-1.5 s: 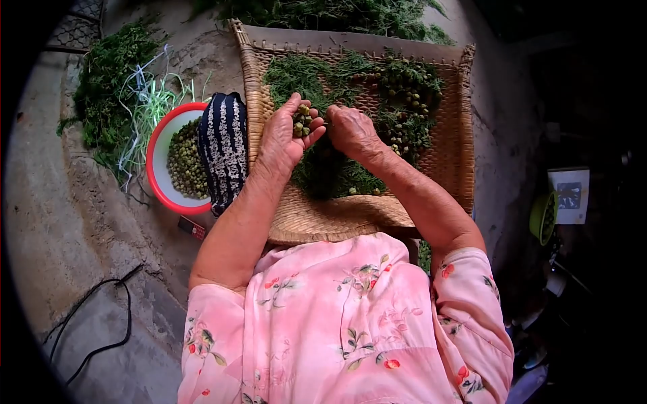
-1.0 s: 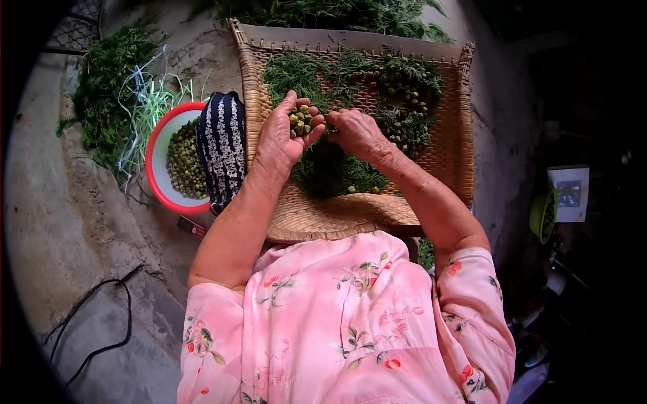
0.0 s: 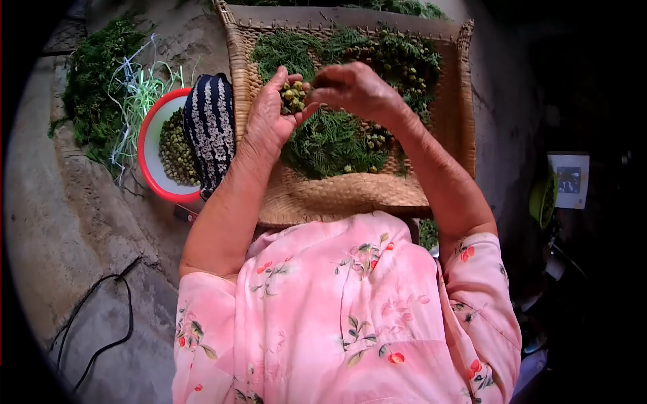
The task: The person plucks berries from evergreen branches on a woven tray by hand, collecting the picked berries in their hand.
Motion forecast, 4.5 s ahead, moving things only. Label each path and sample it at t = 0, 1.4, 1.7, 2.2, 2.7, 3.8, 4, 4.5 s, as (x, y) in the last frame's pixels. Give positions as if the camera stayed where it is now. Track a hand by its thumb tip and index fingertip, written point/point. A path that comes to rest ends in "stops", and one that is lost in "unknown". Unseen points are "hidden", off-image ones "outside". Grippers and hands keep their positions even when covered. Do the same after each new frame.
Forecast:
handful of green berries: (293, 98) (300, 101) (302, 101) (304, 90) hidden hidden hidden (158, 156)
left hand: (281, 67)/(300, 77) (295, 69)/(312, 79) (293, 68)/(313, 79) (288, 60)/(303, 69) (273, 55)/(284, 58) (327, 74)/(312, 87) (262, 59)/(268, 86) (130, 145)/(142, 151)
right hand: (315, 97)/(315, 88) (377, 165)/(376, 163) (361, 129)/(360, 121) (308, 77)/(301, 59) (310, 58)/(285, 60) (346, 51)/(288, 60) (317, 52)/(252, 64) (190, 145)/(184, 147)

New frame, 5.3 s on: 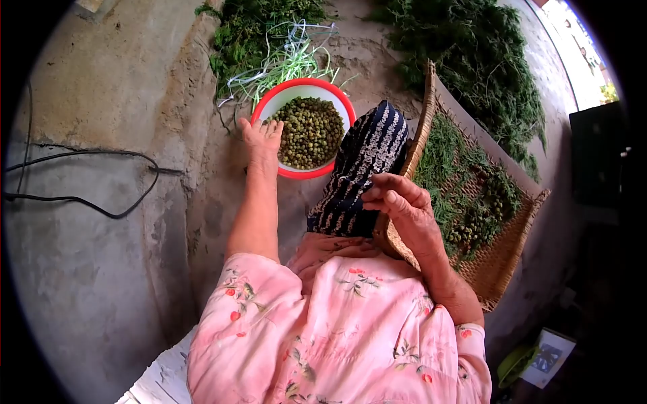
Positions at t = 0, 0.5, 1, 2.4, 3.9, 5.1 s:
left hand: (238, 118)/(262, 120) (268, 124)/(281, 125) (407, 115)/(412, 116) (454, 197)/(445, 190) (450, 188)/(454, 183) (461, 165)/(457, 175)
right hand: (392, 194)/(375, 179) (403, 190)/(388, 176) (483, 203)/(476, 197) (466, 196)/(468, 191) (465, 198)/(465, 196) (471, 186)/(475, 181)

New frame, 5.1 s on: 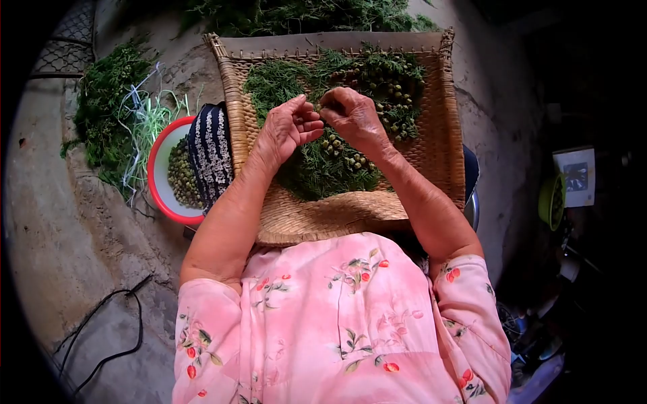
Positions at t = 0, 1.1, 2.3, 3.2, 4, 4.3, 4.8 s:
left hand: (302, 96)/(309, 107) (289, 96)/(301, 109) (280, 95)/(297, 110) (287, 91)/(306, 107) (311, 109)/(315, 110) (292, 100)/(296, 100) (290, 94)/(296, 100)
right hand: (325, 108)/(326, 99) (323, 108)/(320, 99) (322, 105)/(322, 99) (307, 122)/(307, 116) (323, 102)/(321, 110) (331, 94)/(324, 90) (363, 98)/(358, 91)

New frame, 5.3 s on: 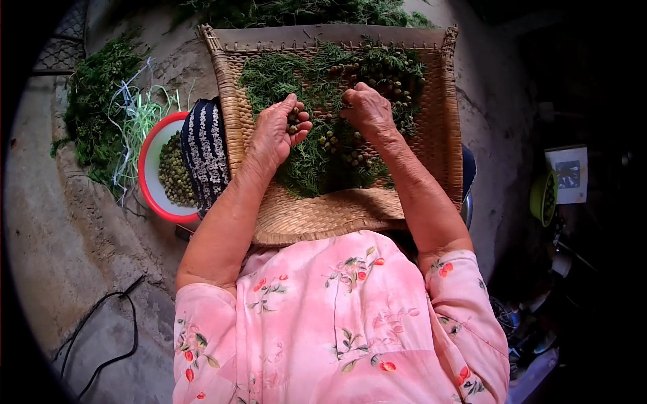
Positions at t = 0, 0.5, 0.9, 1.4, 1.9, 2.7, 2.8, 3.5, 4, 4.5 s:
handful of green berries: (293, 121) (291, 120) (293, 118) (292, 119) (295, 120) (297, 119) (295, 120) (300, 126) (306, 130) (305, 124)
left hand: (292, 94)/(299, 105) (287, 94)/(297, 104) (287, 88)/(303, 103) (288, 92)/(299, 103) (289, 93)/(301, 105) (284, 86)/(306, 102) (286, 85)/(306, 101) (300, 94)/(309, 107) (305, 97)/(316, 112) (301, 92)/(317, 110)
right hand: (347, 111)/(350, 101) (335, 114)/(330, 110) (354, 89)/(350, 82) (365, 90)/(360, 84) (343, 97)/(347, 90) (322, 102)/(317, 92) (331, 93)/(328, 87) (370, 117)/(359, 110) (362, 108)/(358, 97) (362, 125)/(362, 115)

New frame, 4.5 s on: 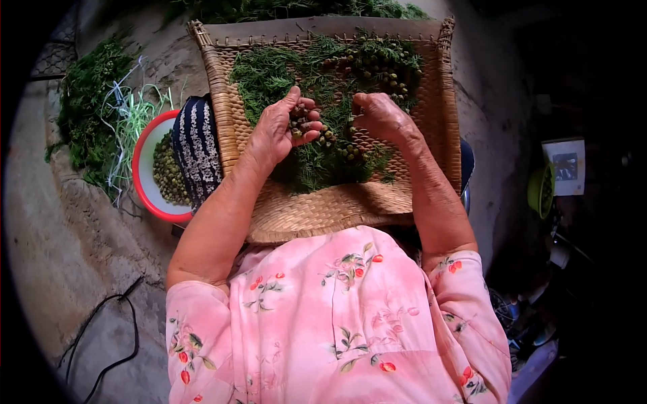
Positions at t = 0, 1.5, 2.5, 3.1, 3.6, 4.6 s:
left hand: (294, 86)/(310, 104) (282, 79)/(299, 96) (290, 83)/(300, 100) (290, 85)/(301, 102) (297, 82)/(313, 104) (295, 80)/(316, 106)
right hand: (358, 119)/(357, 108) (331, 131)/(326, 118) (326, 139)/(320, 126) (317, 115)/(316, 99) (322, 104)/(322, 96) (320, 100)/(322, 95)

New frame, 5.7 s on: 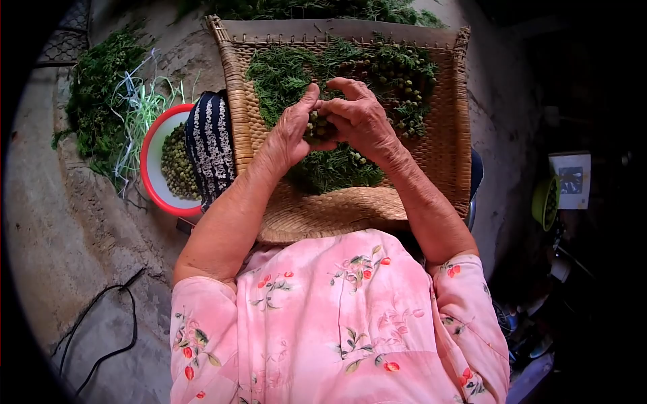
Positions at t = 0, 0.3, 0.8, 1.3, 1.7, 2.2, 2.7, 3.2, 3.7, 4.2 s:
handful of green berries: (317, 125) (318, 124) (311, 115) (315, 113) (313, 118) (318, 118) (321, 116) (319, 117) (302, 106) hidden
left hand: (313, 82)/(332, 109) (313, 83)/(334, 108) (300, 79)/(324, 96) (297, 79)/(327, 92) (301, 82)/(327, 95) (308, 82)/(332, 97) (307, 81)/(335, 97) (307, 82)/(331, 98) (290, 76)/(308, 85) (355, 100)/(353, 101)
right hand: (333, 117)/(324, 104) (332, 115)/(332, 106) (318, 135)/(317, 123) (347, 96)/(345, 87) (331, 107)/(323, 94) (335, 111)/(333, 95) (346, 99)/(348, 90) (334, 104)/(334, 96) (354, 87)/(343, 87) (376, 85)/(342, 86)

